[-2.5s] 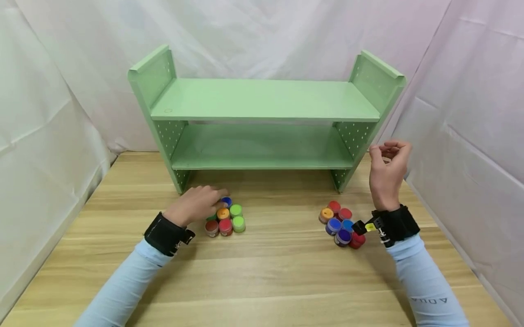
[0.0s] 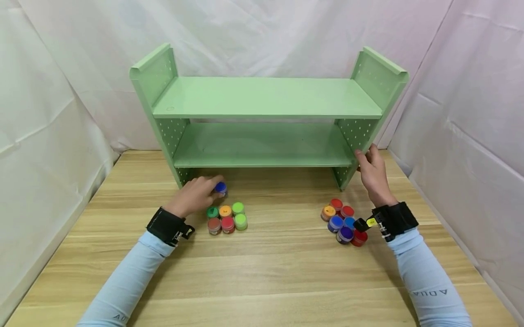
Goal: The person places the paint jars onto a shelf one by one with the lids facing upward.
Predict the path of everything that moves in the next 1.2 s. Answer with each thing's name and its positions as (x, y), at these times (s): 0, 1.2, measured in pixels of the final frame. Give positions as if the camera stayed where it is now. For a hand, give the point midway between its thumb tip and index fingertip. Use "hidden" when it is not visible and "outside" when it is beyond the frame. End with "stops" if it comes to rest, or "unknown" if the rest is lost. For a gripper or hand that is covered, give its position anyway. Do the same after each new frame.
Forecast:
blue-lidded paint jar: (221, 190) (227, 170)
left hand: (223, 190) (227, 172)

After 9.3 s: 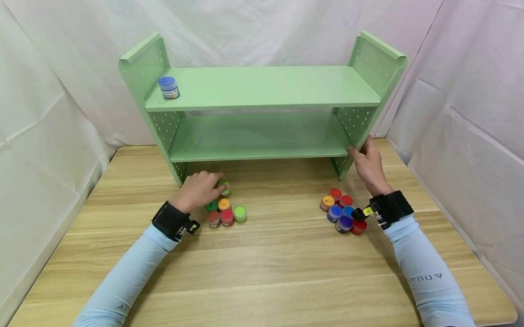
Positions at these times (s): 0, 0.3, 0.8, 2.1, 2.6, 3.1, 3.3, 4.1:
lime green paint jar: (225, 189) (223, 188) (222, 188) (223, 185) (225, 178) (226, 172) (225, 169) (219, 148)
left hand: (226, 185) (223, 184) (224, 187) (225, 186) (227, 179) (227, 173) (226, 170) (220, 148)

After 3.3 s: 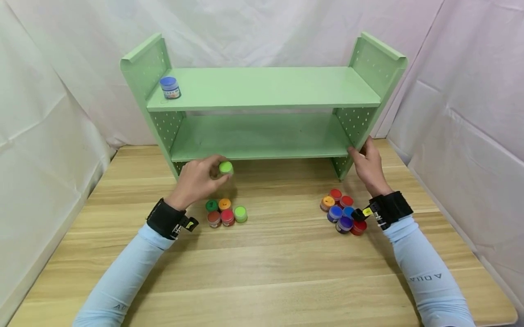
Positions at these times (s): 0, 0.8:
lime green paint jar: (226, 169) (220, 148)
left hand: (227, 170) (221, 148)

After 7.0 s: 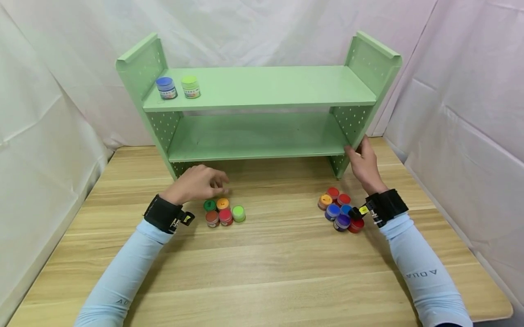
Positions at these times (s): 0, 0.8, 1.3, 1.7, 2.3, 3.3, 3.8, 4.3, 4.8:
orange paint jar: (223, 204) (223, 204) (223, 198) (222, 192) (222, 190) (222, 188) (225, 178) (225, 166) (218, 142)
left hand: (227, 189) (226, 204) (225, 196) (224, 190) (225, 192) (225, 189) (229, 180) (227, 168) (219, 143)

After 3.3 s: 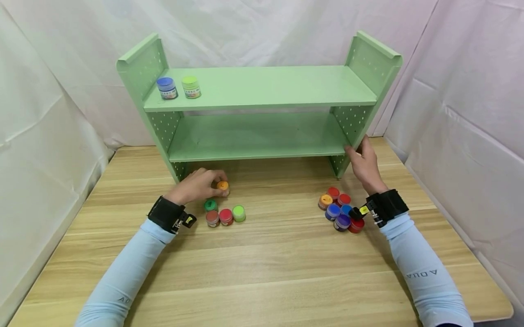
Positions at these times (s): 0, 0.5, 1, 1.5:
orange paint jar: (223, 188) (226, 178) (226, 166) (218, 142)
left hand: (226, 189) (229, 180) (228, 168) (219, 143)

